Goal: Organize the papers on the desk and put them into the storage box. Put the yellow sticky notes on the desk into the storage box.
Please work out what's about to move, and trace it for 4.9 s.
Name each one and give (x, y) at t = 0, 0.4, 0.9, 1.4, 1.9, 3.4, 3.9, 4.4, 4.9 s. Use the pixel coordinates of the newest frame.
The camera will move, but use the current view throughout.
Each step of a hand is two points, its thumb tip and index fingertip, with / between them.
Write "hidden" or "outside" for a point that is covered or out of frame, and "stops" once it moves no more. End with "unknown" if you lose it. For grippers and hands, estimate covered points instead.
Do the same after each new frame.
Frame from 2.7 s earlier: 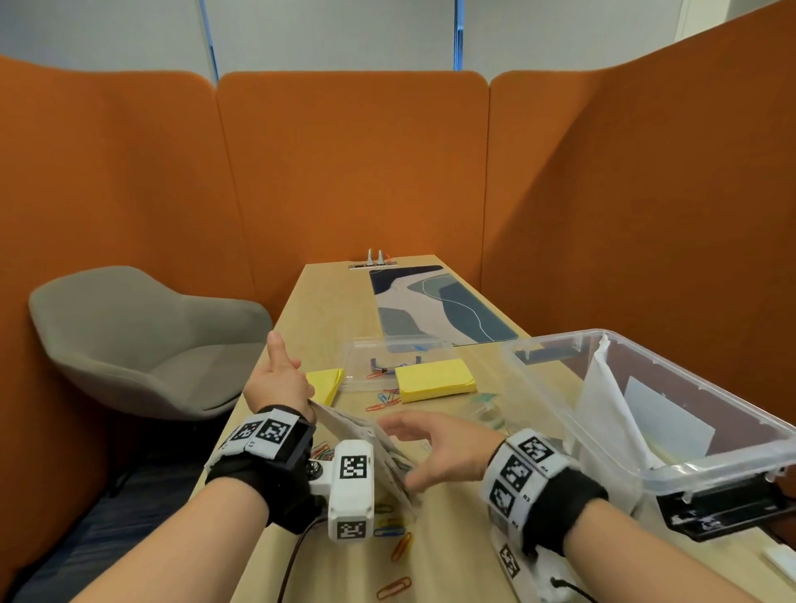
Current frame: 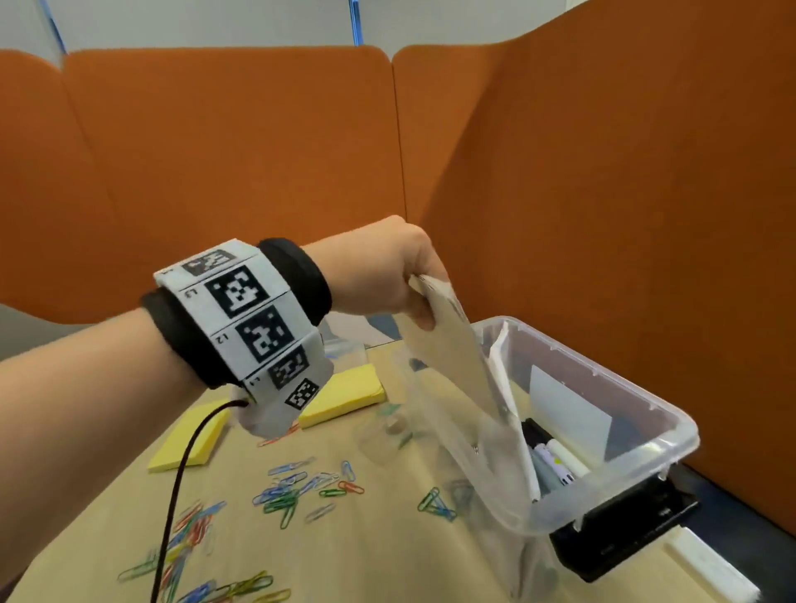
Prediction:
yellow sticky note pad: (190, 436) (190, 436) (190, 436) (190, 436) (196, 432) (197, 392) (232, 399) (213, 393) (200, 349)
yellow sticky note pad: (342, 394) (342, 394) (342, 394) (342, 394) (342, 391) (259, 357) (282, 347) (288, 381) (299, 372)

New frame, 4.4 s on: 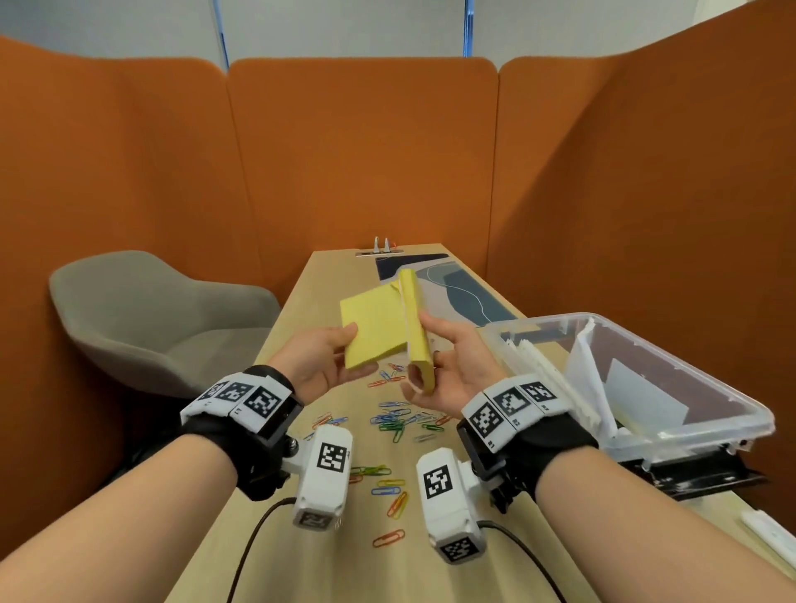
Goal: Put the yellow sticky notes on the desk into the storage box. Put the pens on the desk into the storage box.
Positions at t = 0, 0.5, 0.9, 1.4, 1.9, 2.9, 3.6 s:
yellow sticky note pad: (374, 323) (369, 290) (429, 322) hidden hidden (563, 361) (563, 361)
yellow sticky note pad: (417, 329) (418, 328) (435, 270) hidden hidden (538, 336) (538, 336)
left hand: (359, 327)/(371, 332) (349, 295)/(352, 294) (421, 323)/(404, 310) unknown
right hand: (414, 317)/(395, 346) (434, 328)/(423, 325) (433, 323)/(436, 314) unknown

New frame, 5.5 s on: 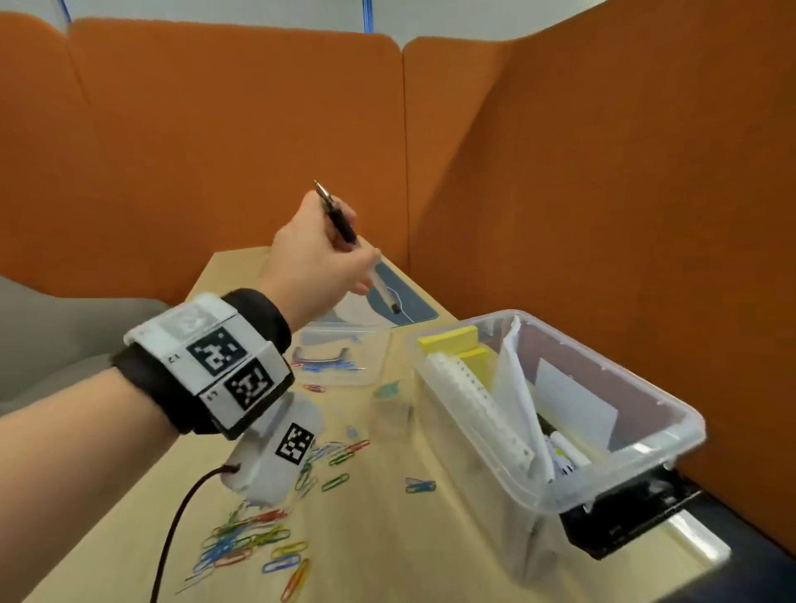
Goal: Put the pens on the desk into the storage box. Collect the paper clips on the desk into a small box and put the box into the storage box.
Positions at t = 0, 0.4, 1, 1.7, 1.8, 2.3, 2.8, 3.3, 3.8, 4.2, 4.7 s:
clear plastic lid with handle: (336, 354) (336, 354) (336, 354) (336, 354) (336, 354) (336, 354) (323, 356) (251, 415) (208, 345) (191, 300) (208, 374)
bunch of colored paper clips: (274, 516) (274, 516) (274, 516) (274, 516) (274, 516) (274, 491) (278, 501) (272, 516) stops

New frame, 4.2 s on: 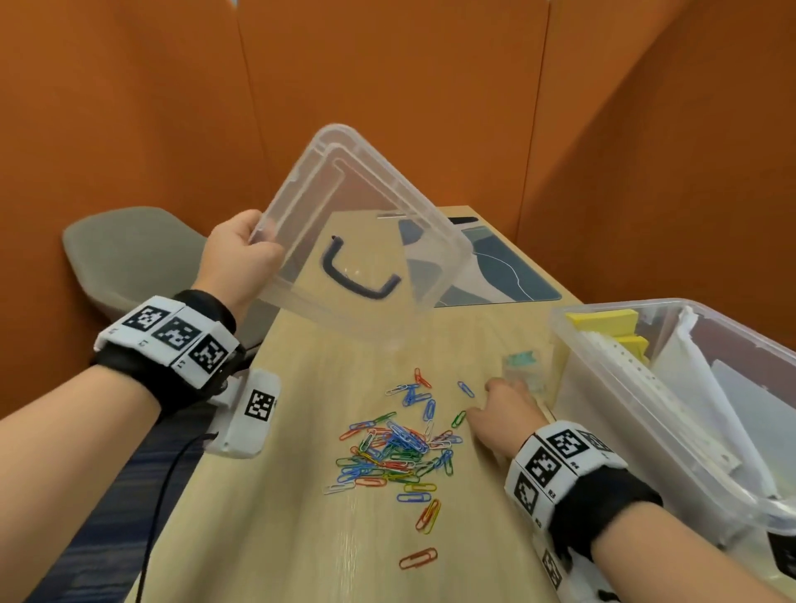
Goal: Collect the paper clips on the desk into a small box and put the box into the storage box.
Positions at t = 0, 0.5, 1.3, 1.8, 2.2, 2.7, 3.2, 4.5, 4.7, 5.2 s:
clear plastic lid with handle: (361, 242) (347, 316) (385, 311) stops
small clear plastic box: (524, 370) (524, 370) (480, 389) (453, 400) (451, 413) (466, 407) (457, 400) (467, 391) (471, 386) (472, 375)
bunch of colored paper clips: (396, 455) (396, 455) (403, 458) (406, 462) (402, 476) (399, 457) (384, 441) (404, 470) (404, 470) (398, 476)
left hand: (271, 259)/(288, 245) (304, 346)/(310, 343) (426, 441)/(447, 410) (426, 475)/(439, 446) (435, 545)/(451, 517) (409, 504)/(430, 427) (396, 425)/(405, 422) (404, 343)/(427, 338) (414, 371)/(442, 352) (440, 433)/(447, 429)
right hand: (476, 406)/(486, 391) (455, 388)/(449, 379) (507, 363)/(498, 349) (480, 355)/(468, 340) (484, 399)/(456, 379) (502, 385)/(484, 373) (448, 375)/(482, 350) (458, 392)/(499, 334) (461, 383)/(508, 331) (462, 379)/(513, 327)

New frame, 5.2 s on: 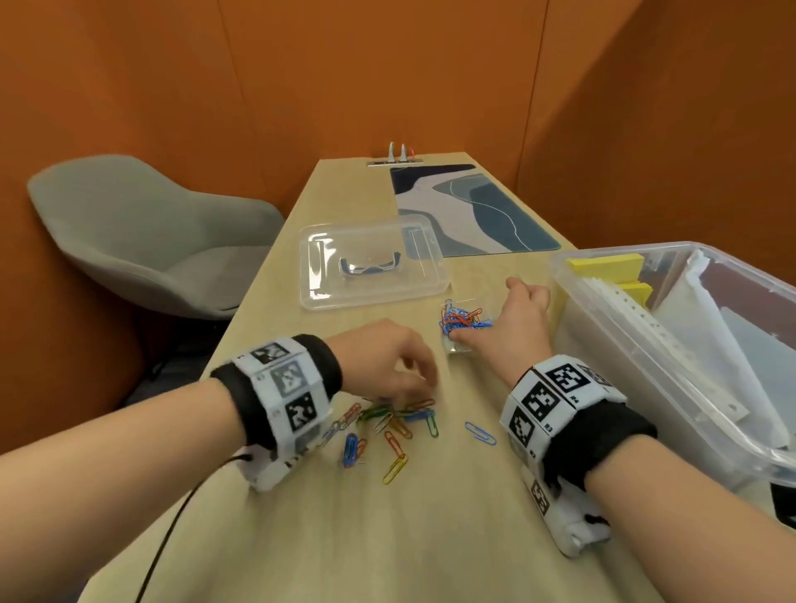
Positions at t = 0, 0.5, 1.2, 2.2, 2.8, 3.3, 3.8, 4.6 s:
small clear plastic box: (464, 327) (464, 327) (450, 349) (433, 360) (426, 360) (429, 344) (441, 340) (435, 361)
bunch of colored paper clips: (386, 429) (372, 422) (376, 422) (376, 434) (376, 434) (366, 429) (365, 433) (375, 421)
left hand: (428, 386)/(437, 382) (399, 382)/(403, 376) (379, 472)/(418, 390) (429, 306)/(437, 301) (442, 330)/(443, 311) (354, 419)/(349, 393) (388, 362)/(397, 340) (380, 432)/(393, 417)
right hand: (453, 331)/(509, 277) (472, 329)/(509, 276) (472, 346)/(479, 289) (446, 353)/(443, 295) (433, 355)/(442, 288) (447, 319)/(453, 280) (475, 334)/(462, 288) (468, 349)/(438, 293)

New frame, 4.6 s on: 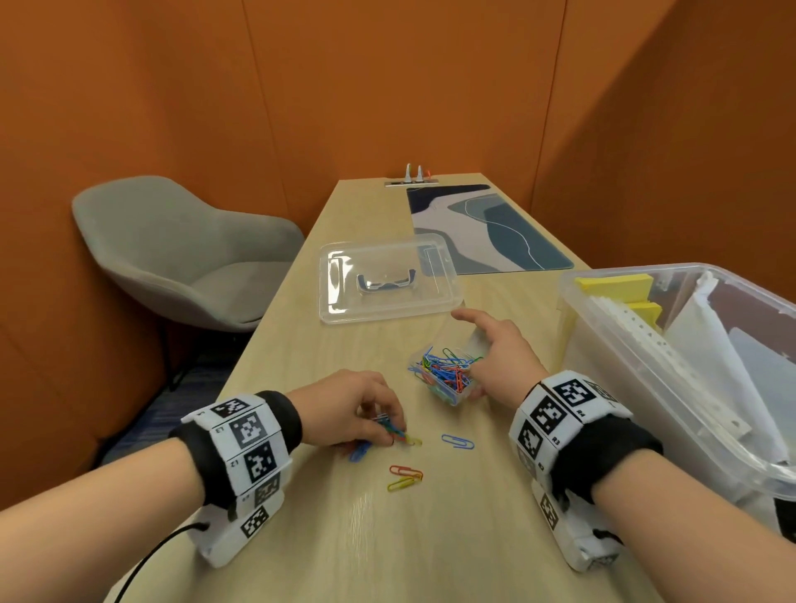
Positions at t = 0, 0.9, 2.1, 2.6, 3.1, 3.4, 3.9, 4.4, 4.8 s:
small clear plastic box: (446, 375) (449, 374) (455, 377) (446, 375) (458, 369) (460, 363) (459, 363) stops
bunch of colored paper clips: (388, 431) (397, 435) (412, 422) (416, 426) (429, 432) (441, 436) (408, 423) (415, 439) (417, 433)
left hand: (392, 442)/(405, 429) (358, 458)/(372, 395) (415, 401)/(428, 396) (411, 364)/(412, 337) (420, 405)/(421, 397) (480, 463)/(442, 408) (422, 440)/(415, 398) (400, 427)/(412, 423) (415, 355)/(424, 351)
right hand: (479, 364)/(450, 309) (483, 358)/(453, 303) (487, 358)/(454, 305) (475, 357)/(442, 308) (494, 354)/(463, 301) (496, 351)/(470, 296) (496, 352)/(468, 296) (497, 352)/(467, 299) (490, 354)/(461, 302)

